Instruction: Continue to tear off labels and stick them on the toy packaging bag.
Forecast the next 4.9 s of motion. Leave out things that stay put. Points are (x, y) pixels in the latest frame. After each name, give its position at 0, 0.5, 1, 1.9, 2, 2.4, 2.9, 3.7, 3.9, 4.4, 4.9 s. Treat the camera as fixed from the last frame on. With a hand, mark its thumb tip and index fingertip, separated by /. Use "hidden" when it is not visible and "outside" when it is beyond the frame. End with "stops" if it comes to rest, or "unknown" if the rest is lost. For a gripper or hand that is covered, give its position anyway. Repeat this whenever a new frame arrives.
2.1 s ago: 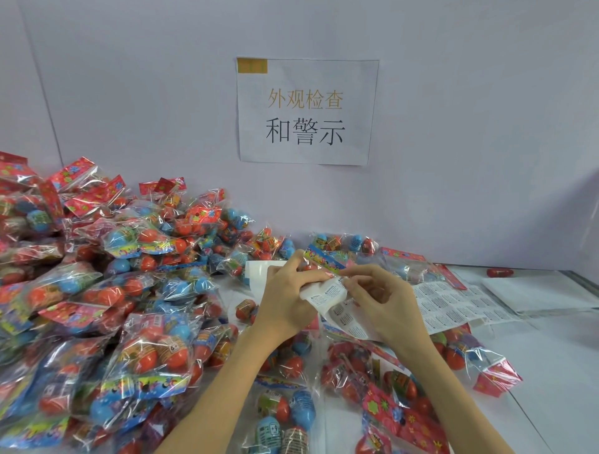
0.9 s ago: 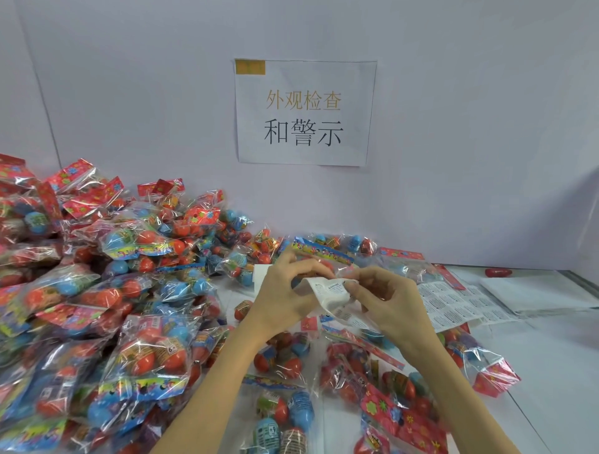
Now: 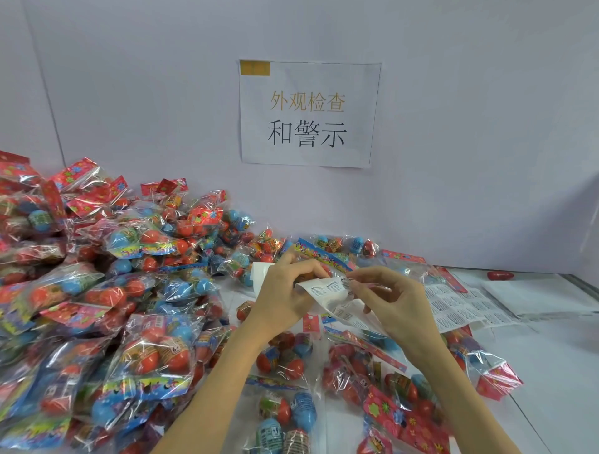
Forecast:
white label sheet: (339, 300) (350, 311) (362, 333) stops
toy egg bag with blue header: (316, 262) (307, 264) (276, 238) (322, 256) (322, 256) (312, 254) (334, 261) (338, 257) (348, 281) (342, 263) (327, 276)
small white label sticker: (339, 285) (360, 264) (370, 270) (341, 277) (341, 278) (334, 269) (348, 279) hidden hidden hidden hidden
left hand: (334, 291)/(331, 281) (317, 288)/(326, 270) (290, 244)/(291, 226) (332, 270)/(335, 240) (334, 270)/(334, 241) (325, 267)/(324, 239) (341, 273)/(342, 242) (334, 266)/(323, 247) (351, 287)/(349, 268) (317, 258)/(328, 252) (312, 256)/(313, 255)
right hand: (349, 285)/(348, 277) (370, 269)/(369, 263) (376, 272)/(368, 261) (350, 278)/(356, 259) (350, 279)/(354, 260) (365, 273)/(371, 256) (360, 269)/(340, 274) (360, 269)/(357, 261) (366, 265)/(360, 261) (355, 272)/(355, 264) (350, 276)/(345, 271)

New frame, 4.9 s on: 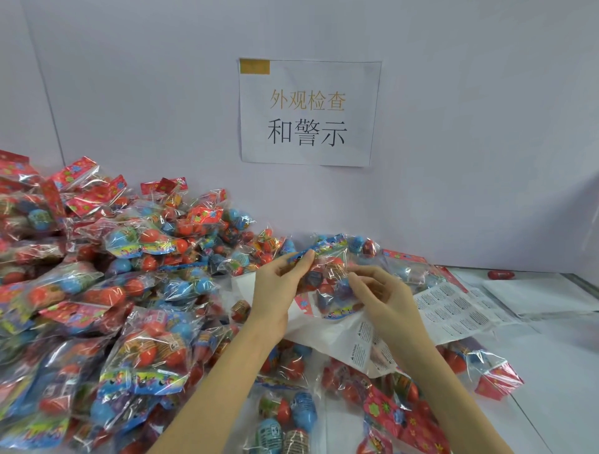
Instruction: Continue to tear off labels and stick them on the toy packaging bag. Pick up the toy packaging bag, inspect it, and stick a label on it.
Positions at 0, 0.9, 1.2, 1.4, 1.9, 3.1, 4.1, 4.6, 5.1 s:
toy egg bag with blue header: (238, 263) (238, 263) (238, 263) (238, 264) (263, 240) (348, 270) (345, 287) (335, 282) (337, 300)

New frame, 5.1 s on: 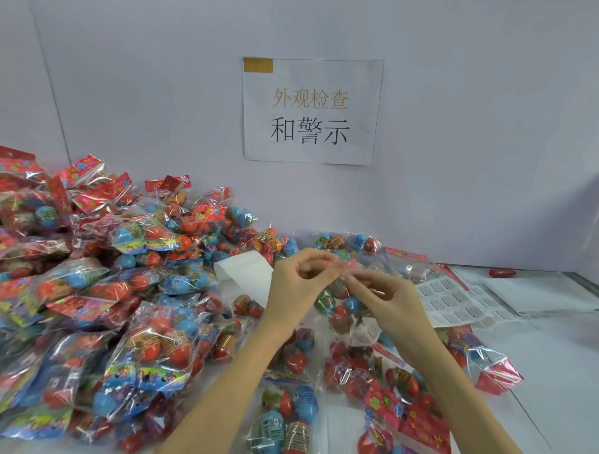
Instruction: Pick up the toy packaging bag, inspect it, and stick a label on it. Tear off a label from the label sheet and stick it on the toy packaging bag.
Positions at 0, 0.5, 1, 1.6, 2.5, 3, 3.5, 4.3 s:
white label sheet: (365, 330) (365, 330) (365, 330) (365, 330) (357, 305) (331, 306) (335, 312) (340, 316)
toy egg bag with blue header: (339, 295) (349, 285) (335, 271) (340, 277) (339, 260) (314, 252) (311, 259) (309, 262)
left hand: (343, 262)/(338, 257) (329, 260)/(333, 256) (338, 272)/(315, 250) (319, 250)/(319, 253) (335, 263)/(329, 255) (300, 251)/(307, 255) (301, 276)/(305, 261) (310, 279)/(312, 265)
right hand: (348, 279)/(344, 269) (376, 263)/(372, 258) (366, 276)/(352, 268) (361, 273)/(364, 259) (334, 293)/(324, 286) (341, 300)/(344, 265) (341, 296)/(341, 280) (345, 293)/(340, 275)

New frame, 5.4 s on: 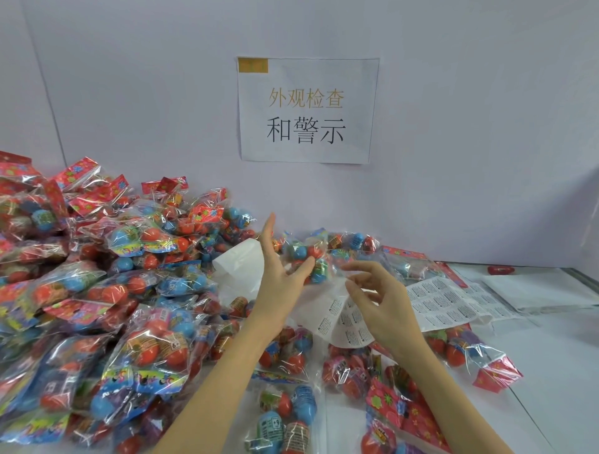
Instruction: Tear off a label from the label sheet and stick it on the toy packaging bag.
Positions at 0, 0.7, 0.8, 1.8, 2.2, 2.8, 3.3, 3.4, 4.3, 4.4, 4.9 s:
white label sheet: (341, 316) (359, 293) (352, 301) (346, 306) (337, 291) (334, 302) (333, 301) (333, 302) (355, 321) stops
toy egg bag with blue header: (307, 257) (335, 261) (337, 261) (332, 255) (321, 251) (321, 251) (317, 252) (318, 252) (313, 251) (316, 252) (322, 252)
small white label sticker: hidden hidden hidden hidden hidden hidden (321, 287) (322, 288) (348, 267) (343, 269) (340, 271)
left hand: (311, 259)/(288, 219) (340, 312)/(350, 268) (336, 304)/(345, 271) (329, 291)/(339, 280) (323, 284)/(325, 278) (323, 283)/(325, 276) (323, 284)/(323, 276) (321, 284)/(322, 275) (317, 264)/(328, 244) (319, 267)/(334, 247) (330, 263)/(340, 249)
right hand: (347, 282)/(342, 270) (375, 269)/(373, 266) (365, 275)/(360, 271) (352, 282)/(345, 283) (338, 290)/(333, 276) (337, 284)/(336, 277) (340, 286)/(337, 280) (340, 285)/(339, 281) (354, 267)/(359, 244) (349, 270)/(360, 244) (349, 273)/(360, 249)

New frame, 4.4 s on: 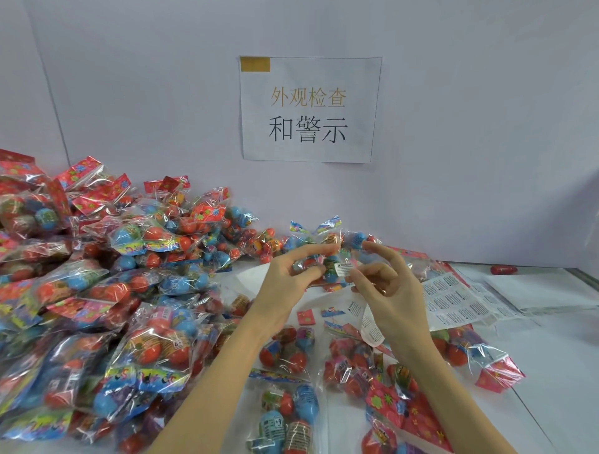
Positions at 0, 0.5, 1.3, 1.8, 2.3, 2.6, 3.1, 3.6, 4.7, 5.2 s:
toy egg bag with blue header: (318, 251) (323, 251) (337, 256) (336, 257) (319, 264) (325, 269) (326, 260) (347, 292) (347, 292) (350, 285)
small white label sticker: (344, 269) (342, 270) (346, 271) (349, 272) (337, 276) (337, 287) hidden hidden hidden hidden
left hand: (321, 267)/(336, 246) (332, 263)/(342, 248) (346, 270)/(352, 239) (344, 263)/(320, 211) (306, 243)/(308, 245) (312, 243)/(309, 242) (335, 260)/(320, 252) (340, 259)/(348, 285) (335, 272)/(339, 274) (310, 241)/(326, 252)
right hand: (351, 269)/(362, 243) (351, 272)/(362, 249) (355, 267)/(347, 272) (356, 268)/(348, 288) (350, 274)/(340, 289) (345, 275)/(339, 275) (358, 266)/(346, 269) (373, 261)/(364, 266) (380, 257)/(366, 268) (364, 266)/(354, 279)

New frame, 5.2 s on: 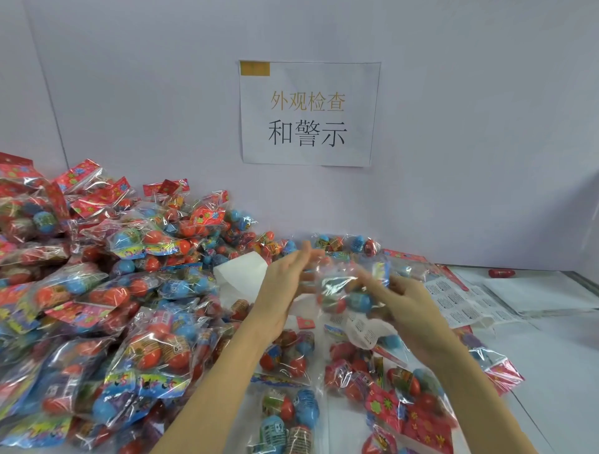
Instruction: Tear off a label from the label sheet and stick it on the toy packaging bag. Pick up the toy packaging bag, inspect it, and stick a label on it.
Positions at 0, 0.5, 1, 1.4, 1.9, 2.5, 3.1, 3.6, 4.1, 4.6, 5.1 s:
toy bag with mostly blue eggs: (186, 286) (186, 286) (186, 286) (194, 282) (317, 260) (340, 292) (345, 290) (338, 292) (338, 260) (345, 290) (336, 299)
left hand: (310, 245)/(326, 256) (262, 270)/(245, 254) (255, 263)/(254, 239) (248, 266)/(234, 255) (307, 249)/(305, 235) (331, 266)/(336, 267) (331, 274)/(332, 278) (321, 260)/(331, 260) (304, 244)/(315, 253) (335, 265)/(337, 268) (319, 252)/(328, 265)
right hand: (364, 270)/(354, 283) (448, 242)/(419, 239) (399, 260)/(372, 258) (379, 270)/(351, 269) (358, 276)/(342, 266) (360, 268)/(352, 301) (363, 269)/(372, 312) (365, 270)/(355, 306) (352, 282)/(338, 276) (364, 267)/(347, 275) (357, 269)/(343, 268)

